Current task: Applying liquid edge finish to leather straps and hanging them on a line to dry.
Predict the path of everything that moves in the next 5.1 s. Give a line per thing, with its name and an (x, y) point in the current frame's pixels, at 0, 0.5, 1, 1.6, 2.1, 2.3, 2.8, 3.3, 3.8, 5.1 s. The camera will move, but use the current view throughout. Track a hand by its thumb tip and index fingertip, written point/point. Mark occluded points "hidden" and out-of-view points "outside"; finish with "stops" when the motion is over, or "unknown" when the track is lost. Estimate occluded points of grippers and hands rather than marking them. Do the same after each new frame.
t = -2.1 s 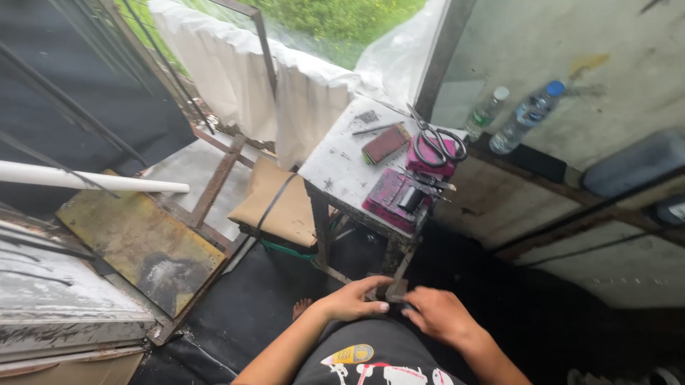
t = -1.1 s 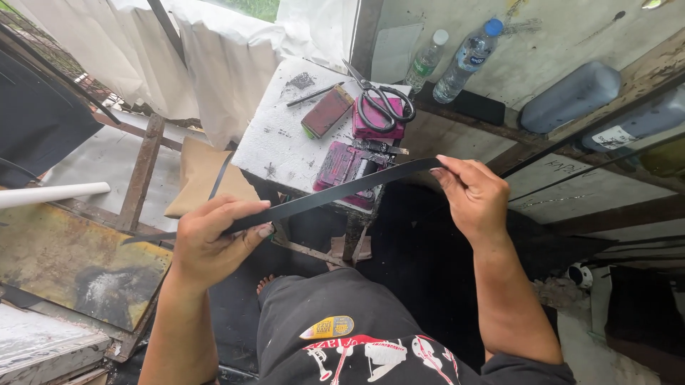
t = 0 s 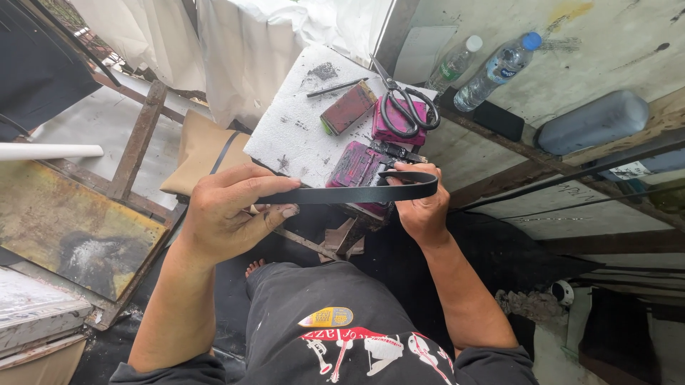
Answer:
black leather strap: (337, 195) (321, 182) (279, 145) (265, 125) (300, 142) (266, 134) (270, 136) (276, 136) (283, 137) (420, 201)
left hand: (294, 199)/(299, 184) (274, 188)/(275, 170) (215, 154)/(210, 132) (181, 114)/(180, 105) (289, 150)/(293, 137) (345, 169)/(356, 159) (356, 168)/(369, 167) (366, 173)/(377, 170) (366, 171)/(379, 169) (375, 174)/(378, 174)
right hand: (392, 177)/(396, 169) (391, 175)/(389, 174) (392, 176)/(385, 165) (386, 171)/(383, 173) (379, 170)/(373, 174) (378, 169)/(374, 173) (387, 173)/(383, 176) (407, 180)/(403, 185) (447, 196)/(440, 203) (561, 275)/(556, 274)

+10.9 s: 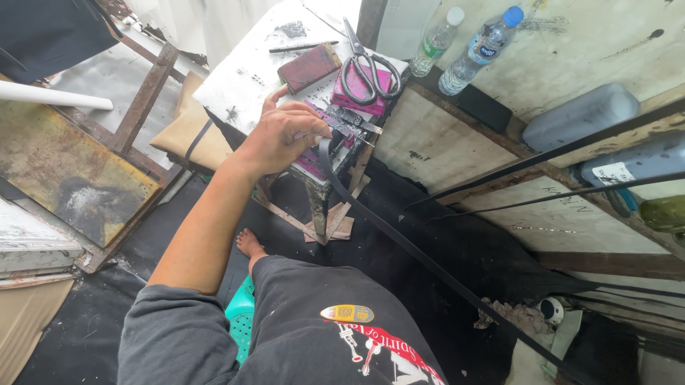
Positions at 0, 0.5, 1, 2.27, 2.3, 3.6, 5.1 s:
black leather strap: (428, 264) (475, 299) (465, 290) (611, 384) outside outside outside
left hand: (323, 138)/(332, 135) (371, 156)/(369, 152) (524, 214)/(509, 202) (678, 366)/(662, 350) (675, 365)/(660, 349) outside unknown

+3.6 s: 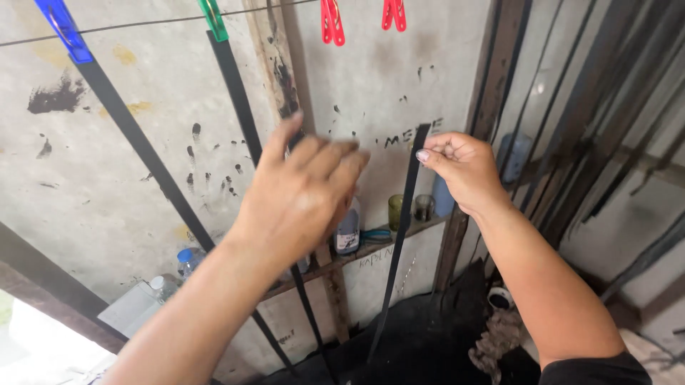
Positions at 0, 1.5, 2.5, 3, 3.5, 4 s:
black leather strap: (398, 244) (427, 161) (427, 156) (423, 158) (414, 156) (423, 156)
red clothespin: (394, 14) outside outside outside outside outside
left hand: (353, 183)/(363, 154) outside outside outside outside outside
right hand: (421, 154)/(423, 147) (422, 57)/(426, 46) (421, 42)/(425, 31) (423, 86)/(422, 65) (414, 224)/(420, 202) (426, 255)/(422, 247)

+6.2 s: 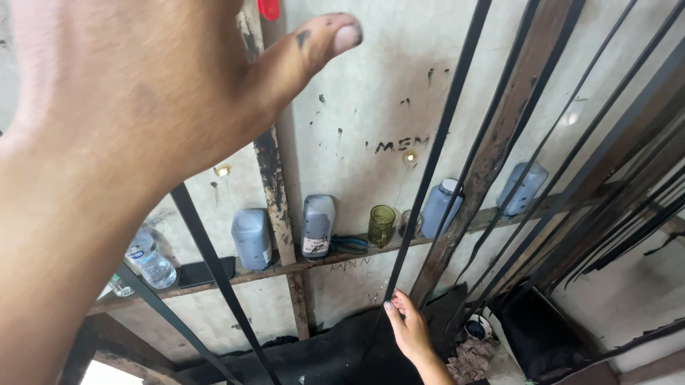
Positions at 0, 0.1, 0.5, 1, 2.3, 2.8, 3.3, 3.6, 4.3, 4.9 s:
black leather strap: (424, 187) (425, 187) (436, 173) (420, 246) hidden hidden hidden hidden hidden hidden
right hand: (388, 304)/(395, 290) (388, 304)/(396, 290) (387, 304)/(394, 293) (393, 314)/(399, 301) outside unknown

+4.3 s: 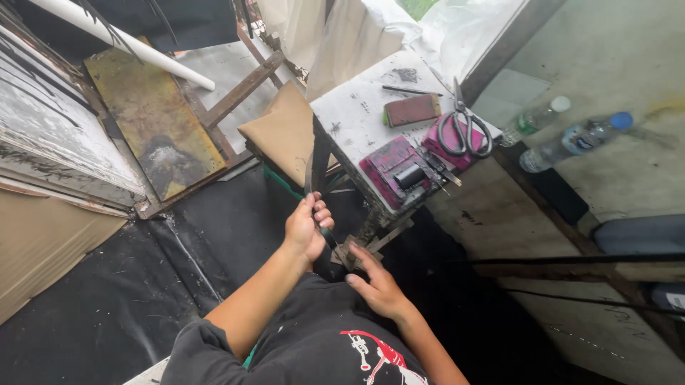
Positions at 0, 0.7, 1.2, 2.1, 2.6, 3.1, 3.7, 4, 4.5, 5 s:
black leather strap: (322, 230) (349, 251) (308, 200) (319, 164) (374, 164) (388, 163) (368, 70) (375, 71) (372, 93) (364, 86)
left hand: (310, 193)/(317, 196) (282, 162)/(293, 166) (215, 88)/(229, 90) (315, 208)/(341, 197) (350, 180)/(364, 177) (343, 164)/(355, 160) (307, 56)/(309, 46) (311, 52)/(311, 37) (327, 61)/(331, 57) (324, 53)/(327, 49)
right hand: (349, 277)/(349, 246) (415, 334)/(414, 341) unknown

